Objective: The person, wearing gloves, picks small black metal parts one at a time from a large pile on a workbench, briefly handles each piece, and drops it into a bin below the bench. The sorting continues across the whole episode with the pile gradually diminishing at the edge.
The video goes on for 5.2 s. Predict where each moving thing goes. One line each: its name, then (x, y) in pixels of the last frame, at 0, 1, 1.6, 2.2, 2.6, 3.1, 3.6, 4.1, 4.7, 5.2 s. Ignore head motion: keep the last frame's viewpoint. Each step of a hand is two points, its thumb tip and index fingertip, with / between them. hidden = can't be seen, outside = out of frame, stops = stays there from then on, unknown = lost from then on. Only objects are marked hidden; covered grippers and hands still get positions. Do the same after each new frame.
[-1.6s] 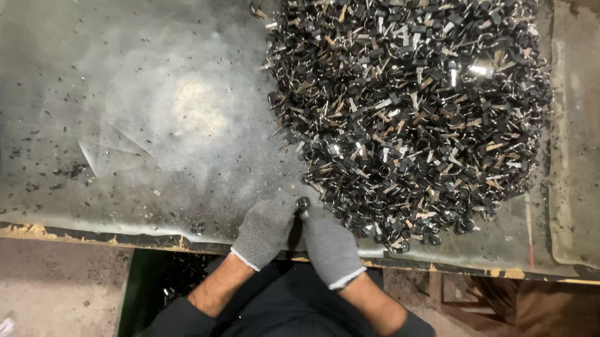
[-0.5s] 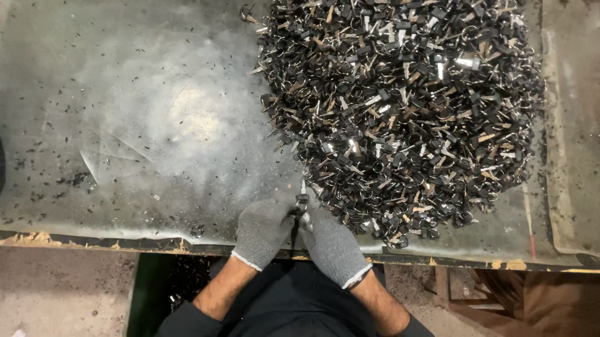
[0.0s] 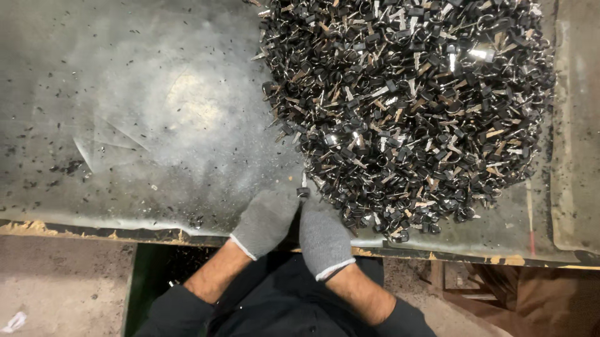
black-headed keys on a ring: (303, 192) (298, 196) (298, 194) (302, 206) (300, 206) (304, 199) (260, 225) hidden hidden hidden
left hand: (289, 209)/(293, 196) (286, 211)/(292, 197) (285, 212)/(290, 200) (285, 215)/(295, 199) (291, 214)/(296, 197) (286, 219)/(295, 204) (261, 222)/(263, 218) (295, 202)/(298, 189) (291, 208)/(288, 196) (285, 208)/(285, 198)
right hand: (312, 223)/(313, 207) (311, 221)/(308, 185) (304, 214)/(316, 203) (309, 223)/(312, 216) (306, 225)/(315, 208) (303, 224)/(309, 213) (307, 227)/(317, 215) (305, 228)/(315, 191) (300, 226)/(313, 201) (302, 209)/(310, 203)

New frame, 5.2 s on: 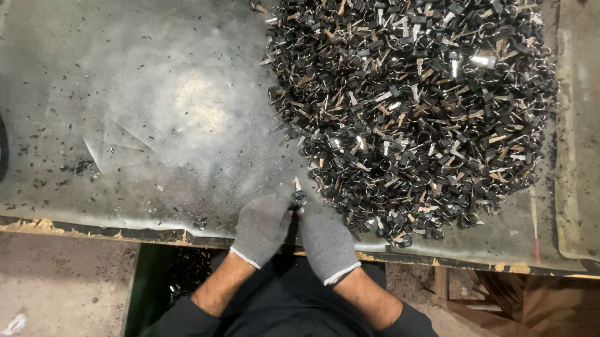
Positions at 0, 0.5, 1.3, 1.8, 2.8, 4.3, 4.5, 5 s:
black-headed keys on a ring: (298, 196) (304, 198) (310, 204) (308, 204) (303, 200) (301, 196) (302, 195) (294, 192)
left hand: (288, 212)/(288, 202) (291, 216)/(294, 207) (294, 220)/(290, 219) (296, 223)/(290, 224) (291, 214)/(292, 201) (289, 213)/(292, 198) (290, 213)/(293, 185) (288, 214)/(298, 199)
right hand: (305, 214)/(313, 207) (305, 221)/(315, 210) (310, 230)/(314, 220) (308, 227)/(320, 221) (305, 220)/(315, 216) (311, 211)/(317, 204) (306, 218)/(312, 187) (299, 221)/(309, 196)

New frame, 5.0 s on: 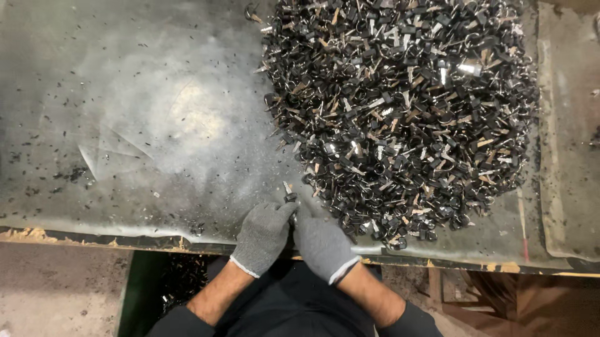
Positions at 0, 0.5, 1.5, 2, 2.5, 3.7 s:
black-headed keys on a ring: (290, 197) (298, 211) hidden hidden hidden hidden
left hand: (284, 219)/(294, 203) (289, 223)/(280, 223) (246, 231)/(241, 230) (314, 217)/(324, 205) (290, 216)/(291, 205) (289, 218)/(297, 199)
right hand: (295, 226)/(305, 201) (309, 234)/(310, 225) (303, 233)/(312, 217) (317, 247)/(317, 235) (303, 231)/(311, 198) (309, 224)/(318, 209)

